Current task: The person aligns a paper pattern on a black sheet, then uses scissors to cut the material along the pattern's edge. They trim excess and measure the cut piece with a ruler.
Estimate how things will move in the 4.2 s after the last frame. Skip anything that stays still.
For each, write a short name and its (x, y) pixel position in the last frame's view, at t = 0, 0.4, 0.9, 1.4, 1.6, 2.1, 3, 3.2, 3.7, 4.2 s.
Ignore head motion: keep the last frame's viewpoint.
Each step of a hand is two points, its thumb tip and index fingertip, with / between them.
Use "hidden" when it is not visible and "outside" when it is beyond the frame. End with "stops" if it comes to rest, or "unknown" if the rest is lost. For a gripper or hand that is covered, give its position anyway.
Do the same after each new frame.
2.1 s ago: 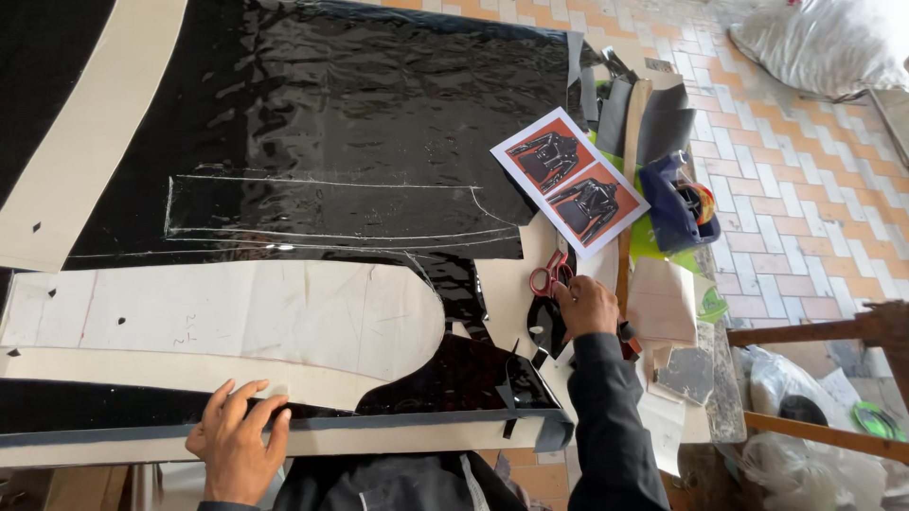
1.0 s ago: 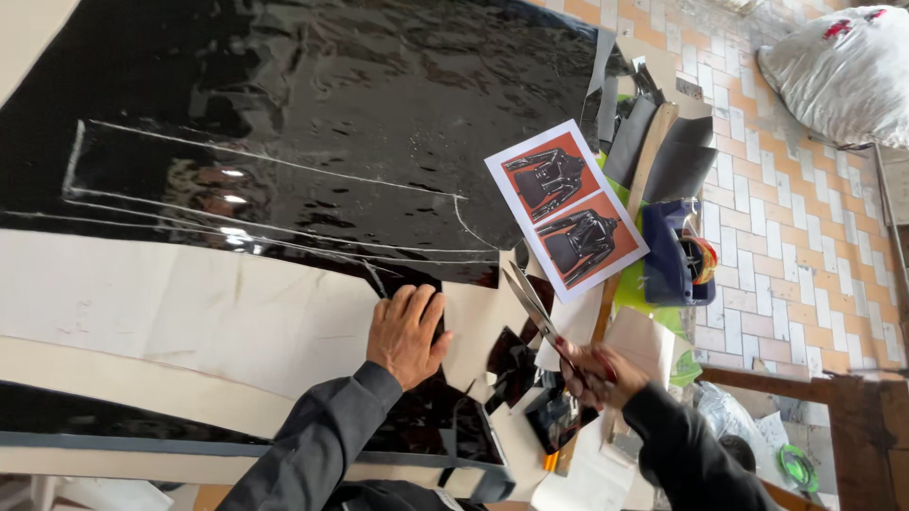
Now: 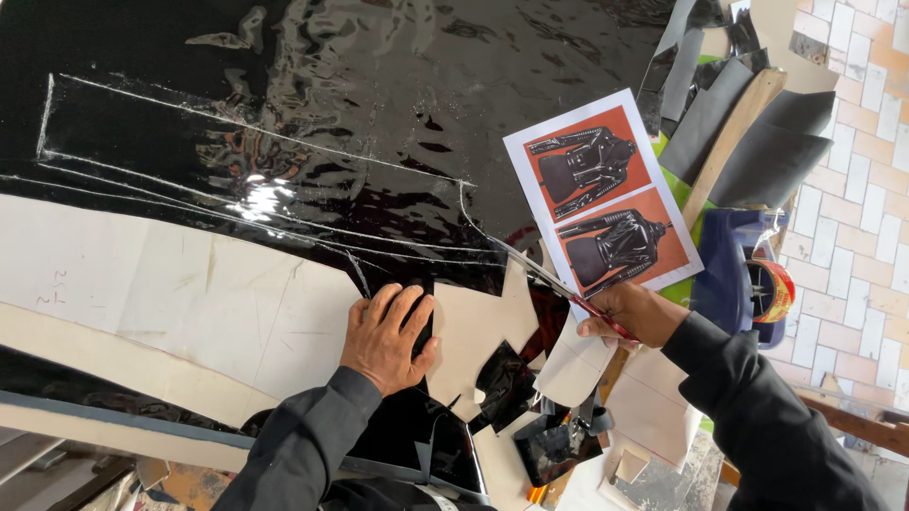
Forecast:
red-handled scissors: (560, 288) (549, 283) (528, 284) (508, 292) (500, 297) (477, 299) (499, 295) (533, 237) (547, 191) (528, 191)
right hand: (577, 332)/(609, 336) (559, 318)/(595, 328) (530, 317)/(559, 339) (492, 309)/(518, 341) (479, 313)/(501, 343) (449, 294)/(468, 330) (493, 280)/(490, 317) (542, 251)/(565, 285) (573, 226)/(598, 222) (535, 219)/(569, 212)

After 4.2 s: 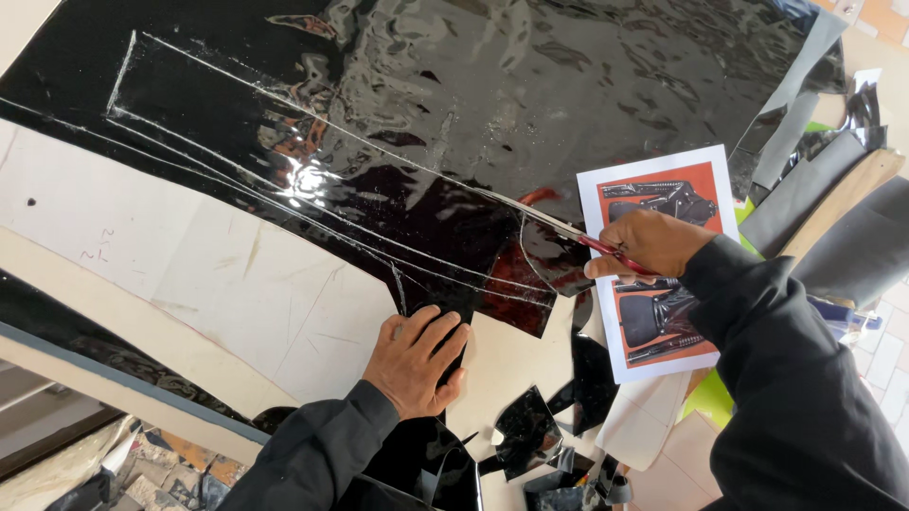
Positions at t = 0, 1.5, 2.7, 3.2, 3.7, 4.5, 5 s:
red-handled scissors: (584, 238) (479, 191) (406, 152) (368, 127) (346, 108) (285, 76) (252, 61)
left hand: (457, 370)/(462, 328) (452, 365)/(457, 323) (440, 359)/(447, 314) (441, 359)/(448, 310) (458, 350)/(458, 309) (465, 318)/(462, 305) (488, 320)/(481, 307)
right hand: (586, 271)/(624, 270) (483, 225)/(530, 230) (406, 186)/(454, 193) (371, 165)/(419, 167) (346, 145)/(392, 149) (282, 107)/(337, 112) (252, 91)/(307, 98)

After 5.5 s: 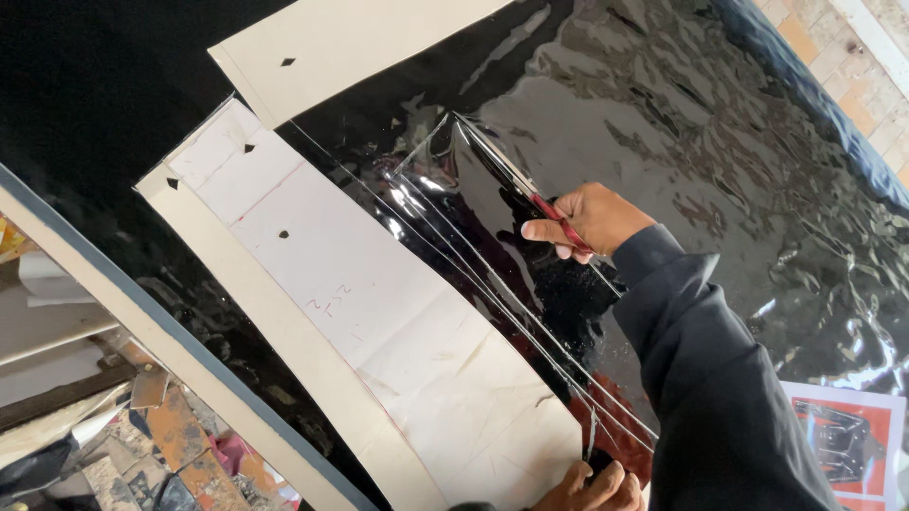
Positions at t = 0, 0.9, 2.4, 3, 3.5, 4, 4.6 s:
red-handled scissors: (533, 196) outside outside outside outside (684, 496) (666, 488)
left hand: outside/(636, 503) outside outside outside outside stops
right hand: (522, 229)/(565, 249) outside outside outside outside outside outside

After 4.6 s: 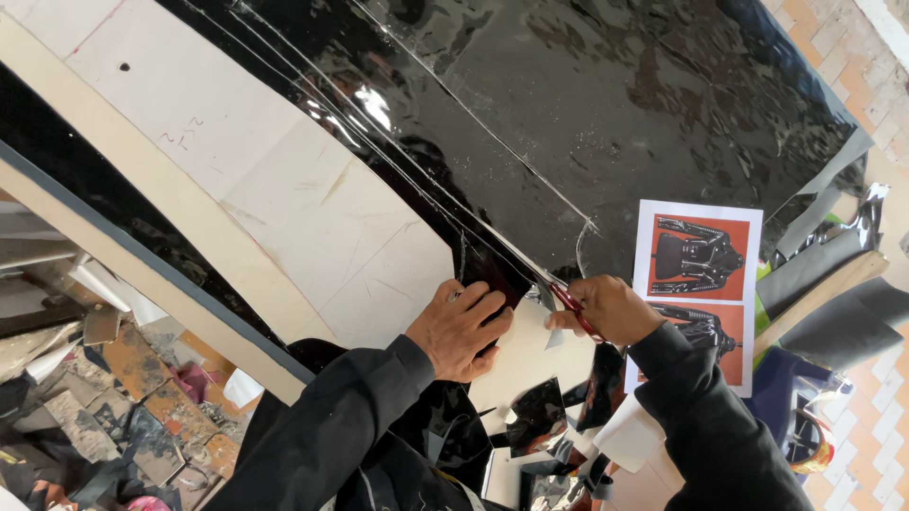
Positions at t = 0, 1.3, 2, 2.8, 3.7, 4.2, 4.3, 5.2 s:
red-handled scissors: (550, 284) (508, 247) (499, 229) (453, 178) (406, 129) (379, 114) (375, 110) (327, 73)
left hand: (490, 349)/(508, 315) (493, 347)/(508, 315) (498, 339)/(507, 309) (520, 327)/(519, 311) (517, 337)/(521, 307) (516, 320)/(515, 304) (517, 324)/(515, 307) (490, 279)/(484, 284)
right hand: (546, 324)/(574, 325) (502, 282)/(536, 290) (492, 259)/(527, 269) (447, 211)/(483, 221) (401, 156)/(433, 174) (372, 138)/(409, 159) (366, 138)/(404, 156) (319, 99)/(361, 117)

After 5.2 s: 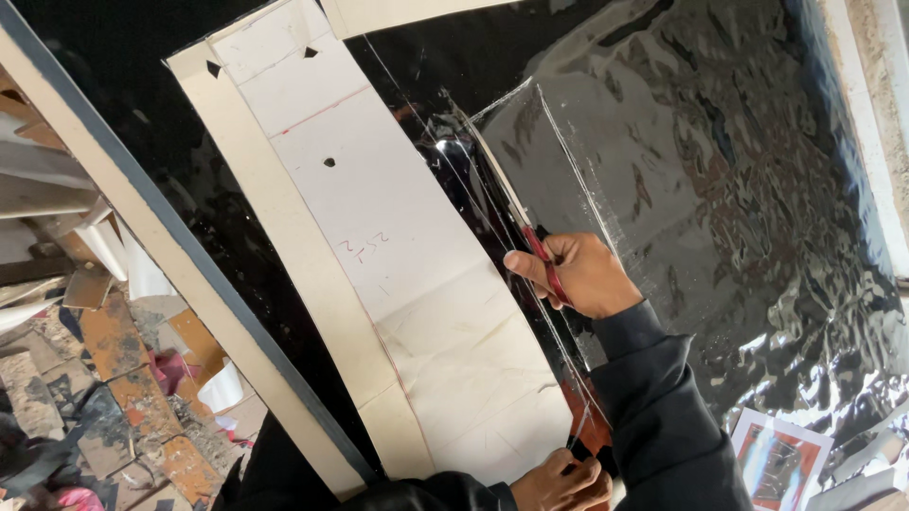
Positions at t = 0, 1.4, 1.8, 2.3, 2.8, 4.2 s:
red-handled scissors: (525, 227) outside outside outside outside outside
left hand: (599, 479)/(592, 480) outside/(606, 507) outside/(628, 509) outside outside (630, 442)/(620, 421)
right hand: (510, 257)/(544, 287) outside outside outside outside outside

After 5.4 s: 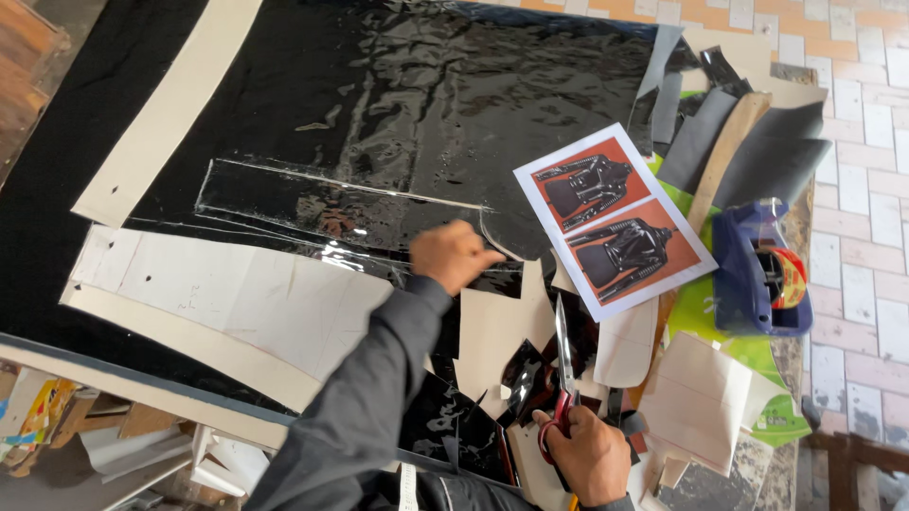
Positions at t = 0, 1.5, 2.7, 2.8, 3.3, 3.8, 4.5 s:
red-handled scissors: (565, 380) (571, 367) (612, 391) (613, 392) (610, 401) (624, 432) (577, 451)
left hand: (503, 259)/(475, 257) (300, 408)/(279, 438) (179, 350)/(158, 331) (181, 351)/(161, 331) (179, 353)/(165, 333) (166, 360)/(150, 339) (189, 308)/(187, 302)
right hand: (538, 415)/(574, 440) (549, 410)/(583, 427) (592, 422)/(614, 429) (598, 430)/(614, 437) (570, 426)/(606, 455) (580, 451)/(614, 472) (537, 484)/outside

